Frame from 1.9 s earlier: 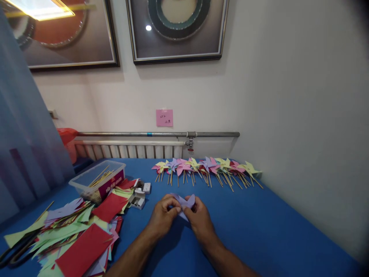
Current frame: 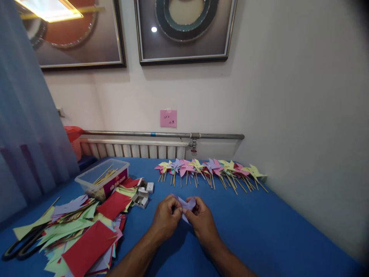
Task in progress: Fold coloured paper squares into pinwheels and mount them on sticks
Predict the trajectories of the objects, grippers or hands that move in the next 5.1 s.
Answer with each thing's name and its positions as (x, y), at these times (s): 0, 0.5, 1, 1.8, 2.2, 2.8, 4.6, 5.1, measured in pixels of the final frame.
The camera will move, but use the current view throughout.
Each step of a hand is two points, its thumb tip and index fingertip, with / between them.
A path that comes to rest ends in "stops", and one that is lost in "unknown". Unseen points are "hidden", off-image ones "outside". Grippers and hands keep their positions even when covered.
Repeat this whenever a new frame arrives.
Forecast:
left hand: (179, 209)/(179, 212) (179, 208)/(179, 212) (180, 207)/(180, 212) (185, 208)/(180, 207) stops
right hand: (183, 208)/(187, 201) (183, 207)/(187, 201) (184, 205)/(187, 199) (182, 208)/(186, 200) (182, 209)/(184, 202) (180, 208)/(179, 204) (181, 207)/(180, 202) (186, 205)/(185, 200)

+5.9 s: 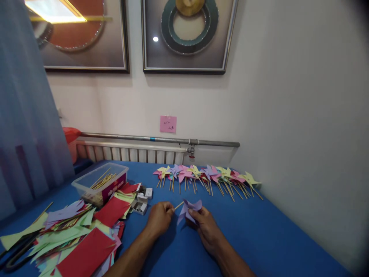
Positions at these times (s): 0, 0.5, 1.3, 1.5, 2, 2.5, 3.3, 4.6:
left hand: (172, 209)/(174, 214) (175, 212)/(177, 220) stops

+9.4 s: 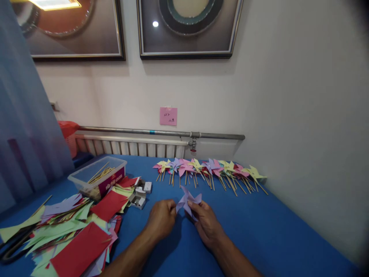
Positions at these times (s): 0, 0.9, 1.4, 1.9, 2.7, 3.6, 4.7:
left hand: (171, 209)/(174, 217) (172, 209)/(174, 217) (171, 210)/(174, 218) (172, 210)/(174, 218) (172, 210)/(175, 218) (174, 210)/(178, 218) (181, 217)/(181, 222)

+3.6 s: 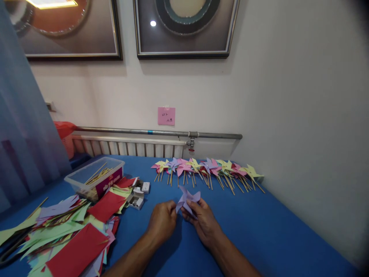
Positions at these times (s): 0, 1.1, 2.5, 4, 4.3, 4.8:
lavender paper pinwheel: (187, 201) (190, 199) (173, 181) (174, 179) (169, 177) (168, 177)
thin wooden stick: hidden (180, 216) (174, 209) (175, 199) (172, 198) (172, 198)
left hand: (172, 209)/(176, 217) (179, 217)/(179, 222) (174, 193)/(168, 201) (177, 204)/(174, 210) (175, 201)/(172, 208) (176, 200)/(172, 207)
right hand: (184, 199)/(188, 197) (187, 196)/(190, 194) (173, 219)/(174, 221) (176, 214)/(176, 217) (176, 217)/(176, 219) (177, 216)/(176, 219)

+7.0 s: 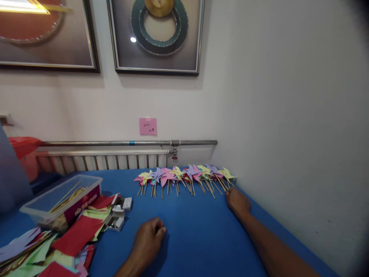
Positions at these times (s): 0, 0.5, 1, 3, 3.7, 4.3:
lavender slit paper square: (16, 245) (16, 245) (16, 245) (48, 205) (161, 207) (158, 218)
left hand: (163, 227)/(162, 234) (160, 225)/(161, 230) (154, 224)/(155, 229) (58, 198)/(65, 198) (165, 219)/(168, 219) (154, 206)/(150, 209)
right hand: (228, 189)/(227, 193) (179, 215)/(179, 222) (142, 239)/(147, 257) (147, 219)/(153, 234) (164, 204)/(162, 208) (161, 205)/(159, 206)

